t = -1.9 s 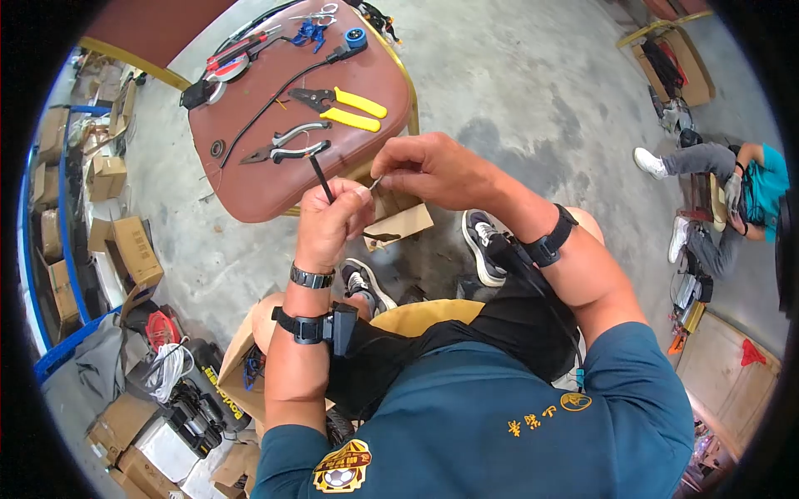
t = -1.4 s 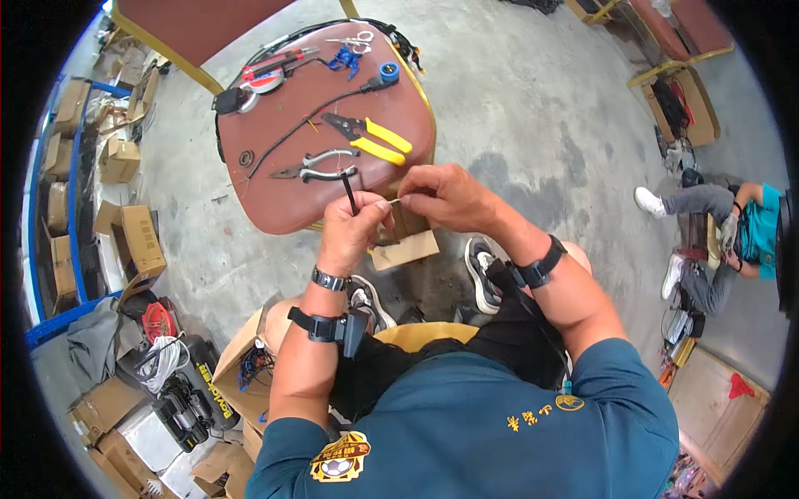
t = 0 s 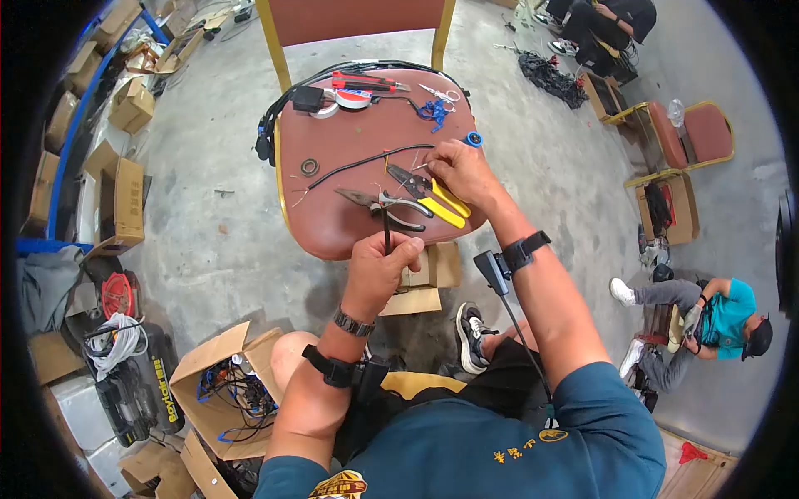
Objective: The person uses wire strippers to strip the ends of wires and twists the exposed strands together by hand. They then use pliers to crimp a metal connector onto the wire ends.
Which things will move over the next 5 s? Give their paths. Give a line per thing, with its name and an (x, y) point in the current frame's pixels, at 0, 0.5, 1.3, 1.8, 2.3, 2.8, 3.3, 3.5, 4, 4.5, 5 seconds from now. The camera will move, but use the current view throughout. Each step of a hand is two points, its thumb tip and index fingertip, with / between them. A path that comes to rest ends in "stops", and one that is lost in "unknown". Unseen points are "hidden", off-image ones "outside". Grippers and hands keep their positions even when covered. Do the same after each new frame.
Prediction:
short black cable with stripped wire ends: (387, 235) (389, 233) (381, 230) (388, 241) (454, 279) (505, 303) (496, 309) stops
left hand: (416, 241)/(416, 251) (418, 237)/(418, 249) (412, 234)/(413, 244) (420, 246)/(419, 256) (476, 287)/(469, 295) (503, 309)/(501, 297) (492, 306)/(494, 293) (492, 306)/(494, 296) (483, 299)/(482, 290) (492, 314)/(491, 304) (486, 306)/(486, 296)
right hand: (435, 164)/(434, 163) (427, 166)/(421, 158) (453, 226)/(450, 219) (475, 263)/(475, 250) (495, 300)/(488, 265) (529, 294)/(522, 291) (529, 294)/(523, 292) (531, 294)/(525, 293) (519, 309)/(516, 303) (514, 296)/(511, 293) (521, 301)/(519, 299)

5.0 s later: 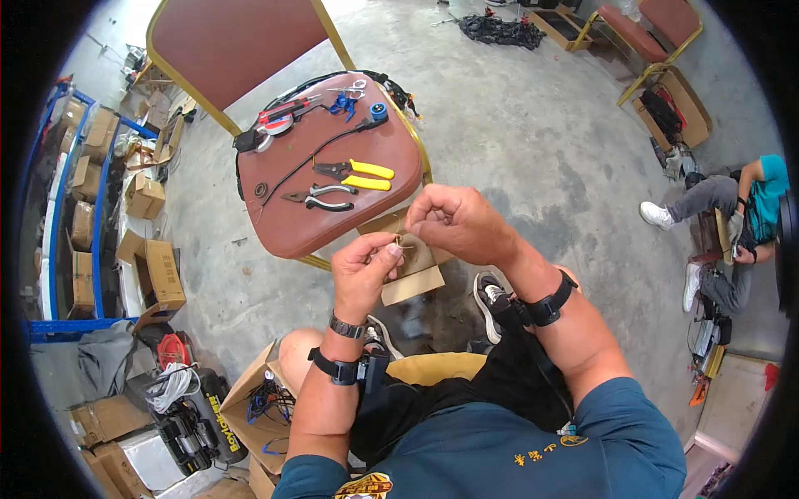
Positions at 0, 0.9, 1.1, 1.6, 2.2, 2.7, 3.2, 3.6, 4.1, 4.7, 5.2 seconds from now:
short black cable with stripped wire ends: (398, 245) (400, 249) (398, 248) (395, 271) (391, 274) (393, 281) (391, 281) (388, 284) (377, 277) (352, 287) (364, 267)
left hand: (396, 248)/(397, 238) (395, 249)/(397, 241) (396, 250)/(399, 243) (393, 253)/(397, 250) (390, 246)/(390, 232) (392, 257)/(396, 243) (387, 255)/(389, 242) (386, 254)/(387, 240) (377, 244)/(375, 229) (356, 242)/(356, 230) (368, 241)/(365, 231)
right hand: (416, 228)/(418, 228) (415, 235)/(395, 204) (411, 244)/(387, 212) (415, 229)/(398, 210) (409, 234)/(409, 231) (415, 233)/(410, 228) (410, 233)/(407, 229) (409, 236)/(408, 231) (413, 229)/(412, 224) (411, 235)/(412, 235) (380, 248)/(374, 232)

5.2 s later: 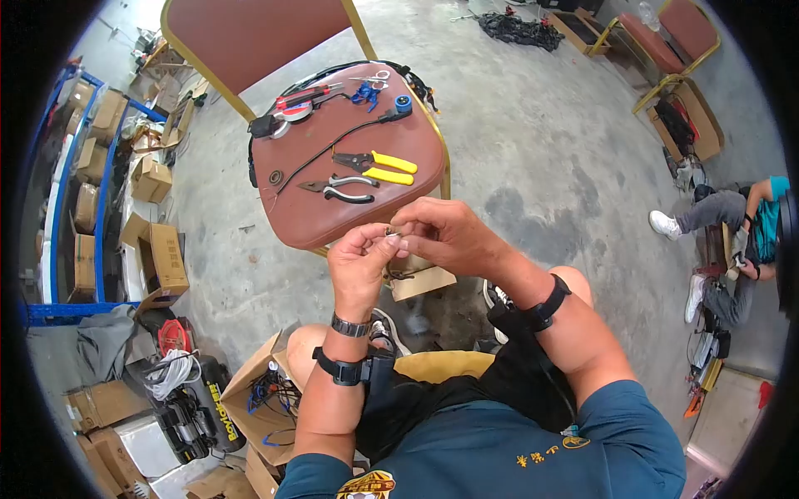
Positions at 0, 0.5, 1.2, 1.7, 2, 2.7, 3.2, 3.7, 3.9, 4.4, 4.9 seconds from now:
short black cable with stripped wire ends: (388, 264) (406, 236) (388, 223) (402, 230) (390, 248) (414, 238) (410, 258) (416, 257) (410, 243) (423, 232) (417, 238)
left hand: (393, 237)/(390, 227) (408, 232)/(399, 223) (394, 229)/(386, 217) (409, 236)/(404, 228) (417, 246)/(410, 239) (425, 242)/(419, 237) (417, 236)/(414, 227) (422, 236)/(423, 228) (418, 229)/(420, 222) (426, 243)/(434, 241) (424, 250)/(429, 249)
right hand: (407, 245)/(402, 229) (425, 226)/(430, 224) (451, 193)/(446, 183) (421, 223)/(421, 217) (424, 225)/(430, 223) (428, 219)/(434, 219) (429, 203)/(437, 200) (436, 182)/(439, 184) (439, 178)/(431, 182) (420, 216)/(415, 219) (421, 219)/(418, 222)

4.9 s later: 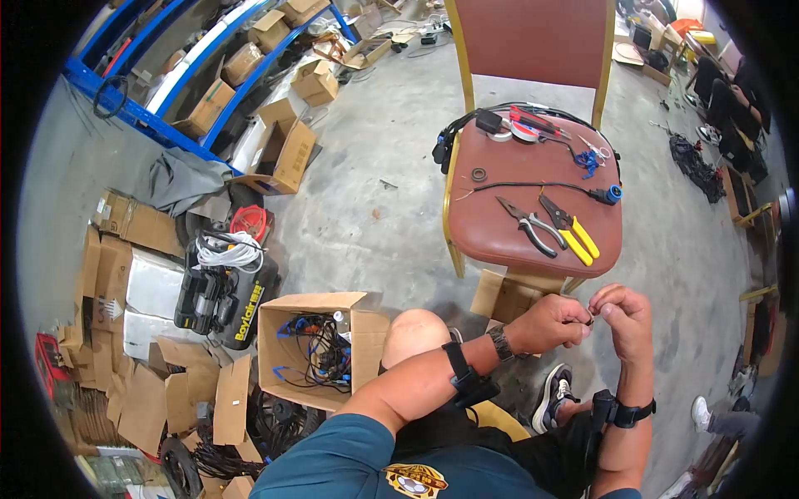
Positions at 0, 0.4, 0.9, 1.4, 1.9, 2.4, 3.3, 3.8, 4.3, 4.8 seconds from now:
short black cable with stripped wire ends: (588, 319) (586, 316) (589, 317) (598, 324) (594, 315) (585, 343) (540, 325) (517, 295) (518, 287) (543, 333)
gray and black needle-nose pliers: (524, 221) (524, 221) (524, 221) (524, 221) (524, 221) (524, 221) (524, 221) (530, 217) (573, 253) (578, 297)
left hand: (586, 331)/(586, 332) (584, 329)/(581, 323) (589, 329)/(583, 320) (594, 333)/(594, 327) (590, 323)/(589, 324) (591, 326)/(595, 322) (563, 278)/(571, 274) (530, 247)/(538, 248) (529, 250)/(533, 239) (560, 280)/(565, 274)
right hand: (604, 309)/(601, 310) (601, 308)/(600, 308) (613, 305)/(611, 306) (624, 303)/(619, 305) (602, 319)/(601, 307) (609, 317)/(611, 311) (570, 262)/(577, 235) (547, 235)/(551, 227) (577, 291)/(575, 261) (584, 335)/(601, 295)

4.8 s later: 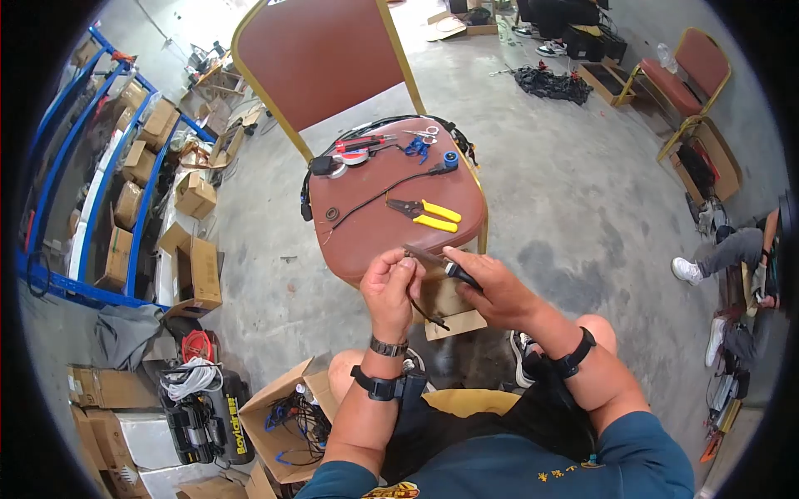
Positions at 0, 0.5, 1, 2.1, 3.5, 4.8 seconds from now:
short black cable with stripped wire ends: (419, 309) (429, 302) (416, 301) (421, 293) (403, 260) (403, 258)
gray and black needle-nose pliers: (444, 263) (455, 260) (442, 255) (449, 265) (442, 284) (440, 290)
right hand: (462, 290)/(450, 250) (477, 281)/(466, 244) (469, 263)/(451, 235) (468, 275)/(456, 252) (460, 289)/(447, 291) (456, 300)/(444, 302)

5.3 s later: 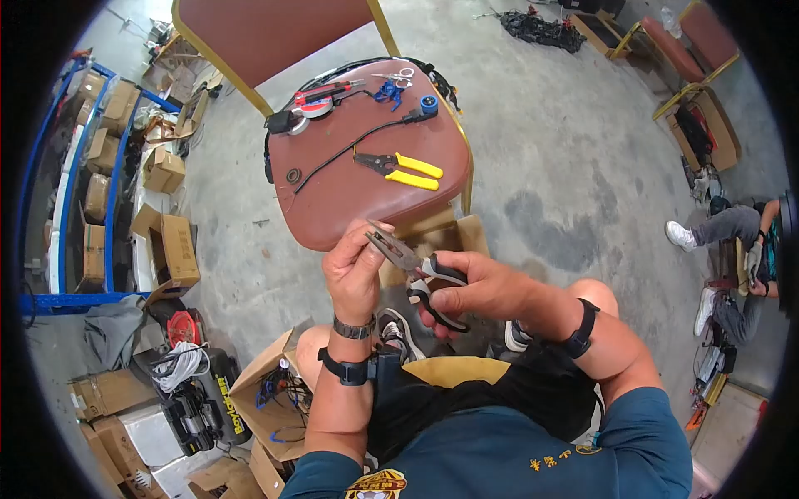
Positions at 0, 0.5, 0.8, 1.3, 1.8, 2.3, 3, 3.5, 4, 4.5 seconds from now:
short black cable with stripped wire ends: (373, 233) (375, 236) (376, 242) (374, 241) (373, 234) (371, 237) (367, 229) (387, 266) (377, 226) (390, 213)
gray and black needle-nose pliers: (418, 273) (421, 269) (425, 274) (422, 278) (418, 271) (420, 275) (408, 267) (436, 167) (411, 148) (412, 149)
left hand: (378, 245)/(383, 234) (377, 244)/(381, 235) (379, 249)/(386, 238) (376, 251)/(386, 245) (373, 241)/(382, 229) (370, 243)/(388, 240) (357, 233)/(369, 229) (366, 220)/(372, 205) (365, 199)/(376, 186) (360, 190)/(363, 177)
right hand: (432, 300)/(419, 293) (434, 284)/(417, 285) (443, 284)/(424, 291) (441, 296)/(423, 296) (428, 302)/(422, 295) (438, 284)/(419, 293) (428, 284)/(422, 290) (449, 181)/(439, 161) (421, 150)/(411, 126) (398, 233)/(405, 236)

